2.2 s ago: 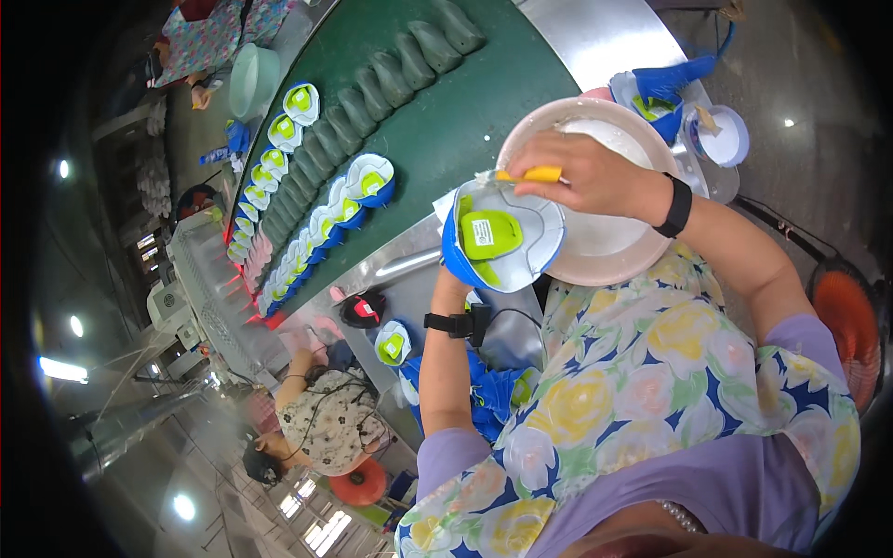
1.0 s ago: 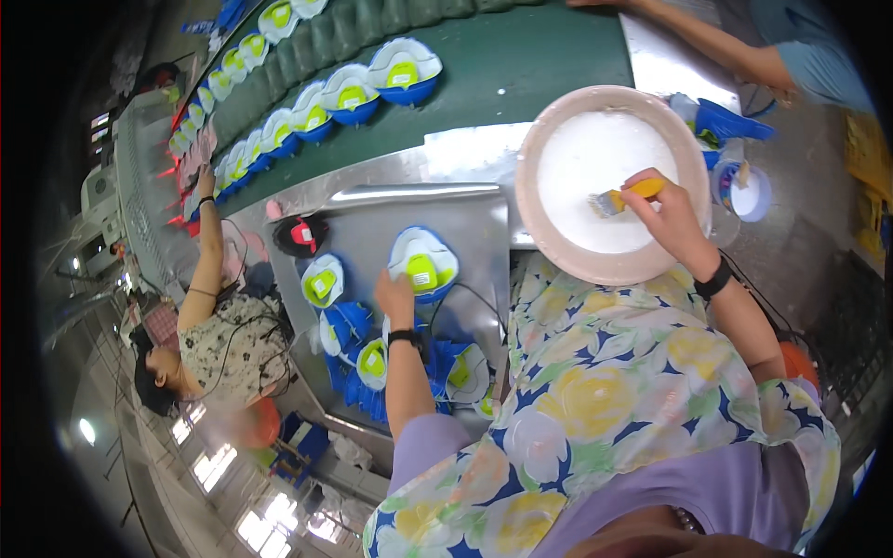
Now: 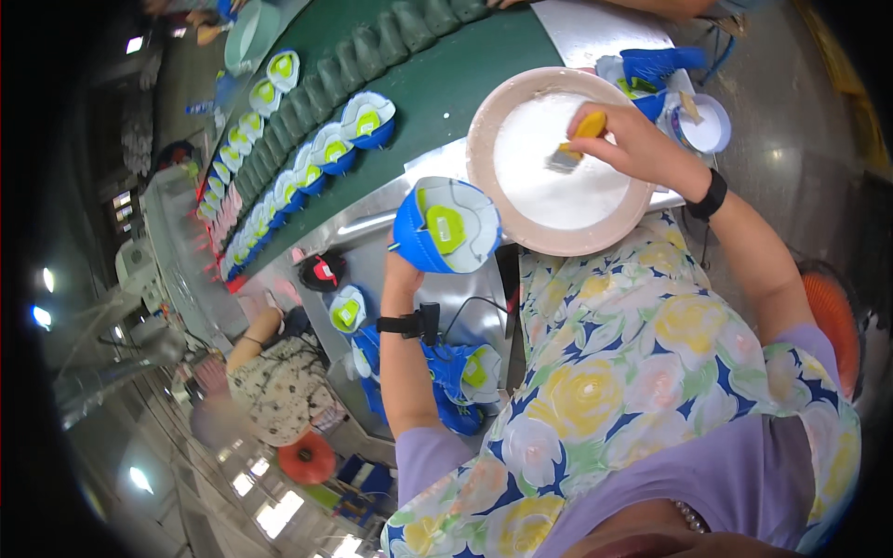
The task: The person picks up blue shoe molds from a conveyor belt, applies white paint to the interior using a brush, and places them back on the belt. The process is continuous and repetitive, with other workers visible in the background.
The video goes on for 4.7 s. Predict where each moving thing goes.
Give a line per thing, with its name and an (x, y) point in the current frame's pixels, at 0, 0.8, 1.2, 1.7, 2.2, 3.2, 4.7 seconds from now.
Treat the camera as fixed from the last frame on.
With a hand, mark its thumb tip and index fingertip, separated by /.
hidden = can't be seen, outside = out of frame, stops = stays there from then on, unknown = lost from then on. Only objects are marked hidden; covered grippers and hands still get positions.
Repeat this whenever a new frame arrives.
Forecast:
yellow-handled brush: (579, 137) (573, 172) (574, 178) (585, 163) (581, 143) (594, 151) (578, 171)
blue shoe upper with green tongue: (446, 223) (501, 183) (526, 239) (528, 232) (445, 184) (431, 101) (375, 116)
left hand: (419, 224)/(420, 207) (455, 196)/(438, 173) (499, 217)/(519, 214) (474, 210)/(495, 200) (415, 200)/(420, 184) (438, 126)/(431, 115) (467, 291)/(473, 285)
right hand: (575, 147)/(578, 138) (564, 166)/(569, 166) (565, 201)/(564, 183) (571, 183)/(578, 169) (570, 148)/(584, 148) (594, 139)/(600, 142) (575, 169)/(582, 165)

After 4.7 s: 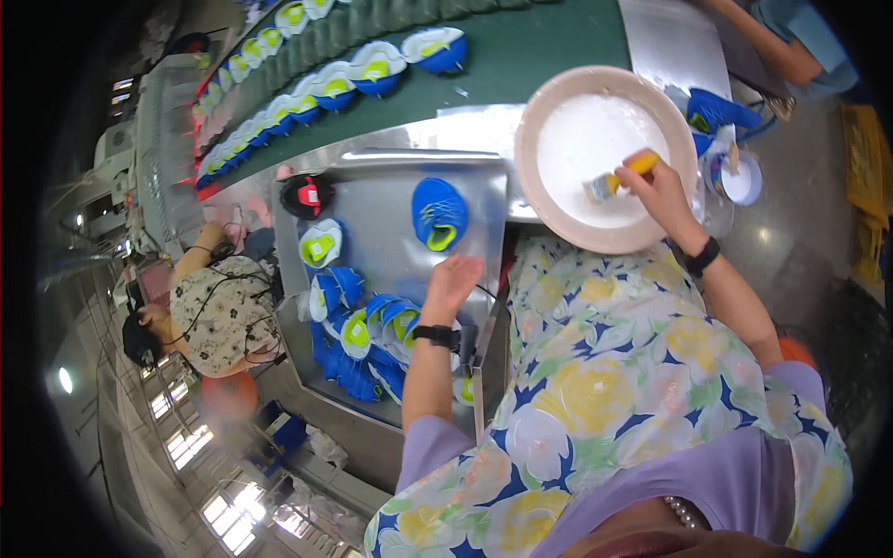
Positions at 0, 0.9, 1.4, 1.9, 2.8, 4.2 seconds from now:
yellow-handled brush: (622, 174) (643, 136) (640, 160) (664, 151) (649, 142) (630, 177)
blue shoe upper with green tongue: (438, 213) (493, 190) (549, 151) (526, 190) (534, 180) (433, 51)
left hand: (457, 255)/(464, 251) (468, 178)/(472, 157) (519, 146)/(523, 123) (503, 158)/(531, 163) (512, 149)/(523, 136) (341, 267)/(337, 272)
right hand: (622, 171)/(627, 171) (640, 143)/(639, 131) (632, 154)/(640, 162) (656, 162)/(658, 150) (636, 149)/(646, 143) (633, 167)/(636, 170)

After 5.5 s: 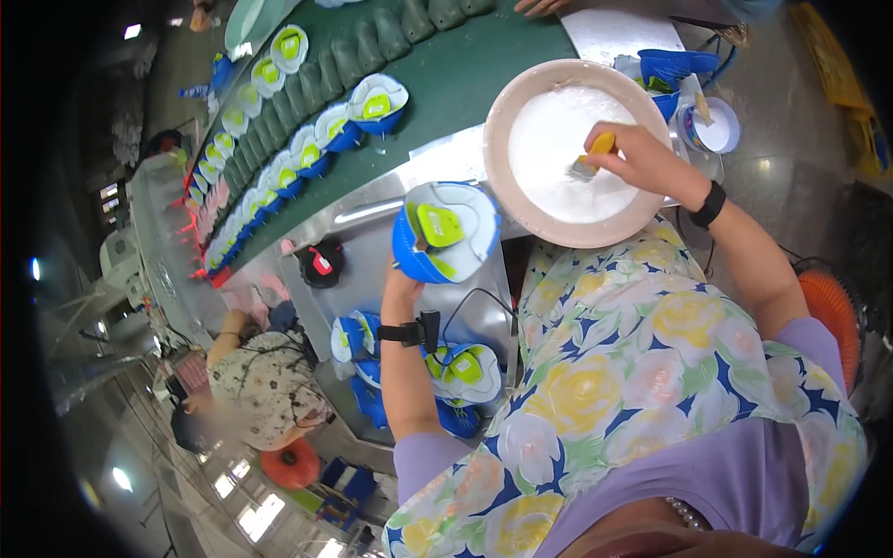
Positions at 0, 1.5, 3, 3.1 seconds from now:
yellow-handled brush: (594, 153) (582, 135) (640, 192) (645, 193)
blue shoe upper with green tongue: (445, 232) (550, 202) (376, 107) (388, 105)
left hand: (424, 231)/(421, 213) (516, 191)/(543, 187) (380, 125)/(367, 128) (362, 122)/(365, 119)
right hand: (591, 163)/(593, 154) (574, 152)/(573, 138) (634, 192)/(637, 194) (639, 190)/(640, 194)

